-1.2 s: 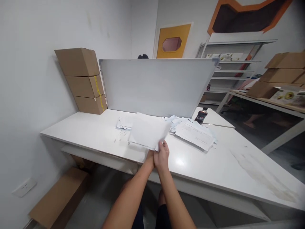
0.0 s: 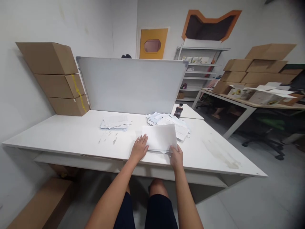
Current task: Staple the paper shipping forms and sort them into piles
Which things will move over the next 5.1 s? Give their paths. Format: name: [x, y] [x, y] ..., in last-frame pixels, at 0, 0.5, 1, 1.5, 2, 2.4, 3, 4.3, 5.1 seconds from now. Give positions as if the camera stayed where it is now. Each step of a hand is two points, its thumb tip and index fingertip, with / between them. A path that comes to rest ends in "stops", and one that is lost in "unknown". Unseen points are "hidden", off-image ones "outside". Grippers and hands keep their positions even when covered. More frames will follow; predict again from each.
set of white shipping forms: [160, 138] [152, 140] [166, 147] [169, 150] [169, 152] [166, 156] [163, 153] [170, 124] [170, 124]
set of white shipping forms: hidden hidden hidden hidden hidden hidden hidden [120, 123] [128, 124]
left hand: [147, 145]/[148, 136] [139, 140]/[131, 130] [146, 143]/[147, 140] [147, 145]/[147, 141] [148, 144]/[147, 141] [149, 145]/[148, 141] [149, 143]/[149, 139] unknown
right hand: [170, 146]/[170, 143] [164, 147]/[164, 143] [180, 154]/[179, 150] [187, 158]/[183, 153] [186, 158]/[181, 152] [182, 156]/[180, 152] [177, 155]/[176, 151] [125, 123]/[128, 118] [122, 126]/[126, 124]

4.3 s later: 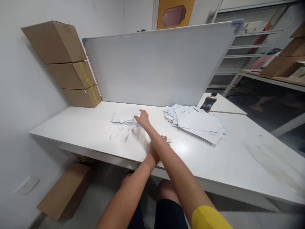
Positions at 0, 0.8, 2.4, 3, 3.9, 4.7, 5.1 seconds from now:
beige stapler: hidden [169, 141] [165, 139] [165, 137] [165, 137] [165, 136] [168, 139]
set of white shipping forms: [132, 116] [140, 117] hidden [208, 172] [192, 171] [189, 173] [222, 178]
right hand: [137, 116]/[141, 110] [135, 119]/[138, 116] unknown

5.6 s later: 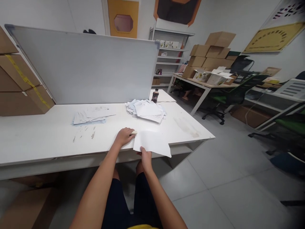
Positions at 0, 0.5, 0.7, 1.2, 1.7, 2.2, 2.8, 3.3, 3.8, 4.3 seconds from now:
beige stapler: [133, 133] [134, 133] [134, 133] [135, 135] [135, 136] [131, 131] [126, 132] stops
set of white shipping forms: [152, 142] [149, 143] [150, 144] [154, 143] [151, 123] [148, 108] stops
set of white shipping forms: hidden hidden hidden hidden hidden [106, 111] [105, 113] [116, 116] [119, 115] [120, 115]
left hand: [134, 135]/[135, 132] [135, 134]/[135, 132] [136, 135]/[135, 133] [136, 136]/[137, 132] [134, 133]/[136, 132] [130, 126]/[132, 127] [105, 118]/[104, 117] [108, 122]/[107, 115] [111, 123]/[111, 117] [114, 123]/[112, 115]
right hand: [142, 147]/[141, 144] [139, 149]/[138, 147] [139, 149]/[139, 146] [150, 146]/[151, 143] unknown

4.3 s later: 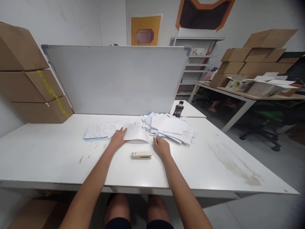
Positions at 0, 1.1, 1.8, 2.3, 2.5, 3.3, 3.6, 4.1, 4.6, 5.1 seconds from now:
set of white shipping forms: [135, 132] [136, 134] [138, 138] [132, 130] [134, 130] [135, 127] [147, 140] [174, 170] [168, 172] [167, 178]
left hand: [128, 140]/[127, 129] [133, 136]/[133, 131] [128, 130]/[128, 127] [121, 128]/[120, 127] [119, 128]/[118, 126] [121, 127]/[122, 129] [126, 137]/[129, 137] [134, 161]/[141, 152] [135, 162]/[142, 157] [135, 162]/[141, 156]
right hand: [155, 138]/[155, 145] [144, 131]/[148, 124] [145, 132]/[146, 128] [145, 133]/[143, 128] [147, 131]/[145, 125] [150, 130]/[149, 130] unknown

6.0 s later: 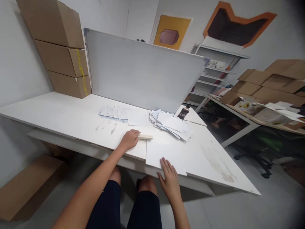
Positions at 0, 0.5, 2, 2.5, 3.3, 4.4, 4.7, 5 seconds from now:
set of white shipping forms: [166, 156] [191, 116] [171, 121] stops
set of white shipping forms: [138, 117] [138, 117] [131, 112] [146, 119] [149, 117] hidden hidden [164, 158]
left hand: [137, 137]/[140, 133] [135, 137]/[137, 131] [125, 112]/[125, 111] [132, 111]/[132, 111] [140, 117]/[138, 118] [140, 140]/[143, 138] stops
right hand: [162, 170]/[160, 159] [184, 129]/[182, 123] [165, 124]/[163, 124] [156, 123]/[155, 122] [158, 124]/[157, 123] unknown

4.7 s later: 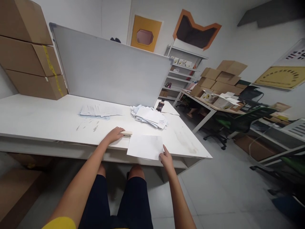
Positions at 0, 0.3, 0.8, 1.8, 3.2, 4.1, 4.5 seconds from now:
beige stapler: [126, 134] [126, 133] [127, 135] hidden [128, 135] [126, 141] hidden
set of white shipping forms: hidden [144, 146] [144, 146] [139, 147] [144, 140] [145, 116] [145, 116]
set of white shipping forms: [112, 111] [112, 111] [112, 111] [112, 111] [112, 111] [107, 112] [105, 113]
left hand: [122, 135]/[126, 132] [122, 135]/[126, 132] [125, 135]/[130, 130] [125, 135]/[129, 131] [128, 141]/[132, 133] [127, 142]/[128, 136] unknown

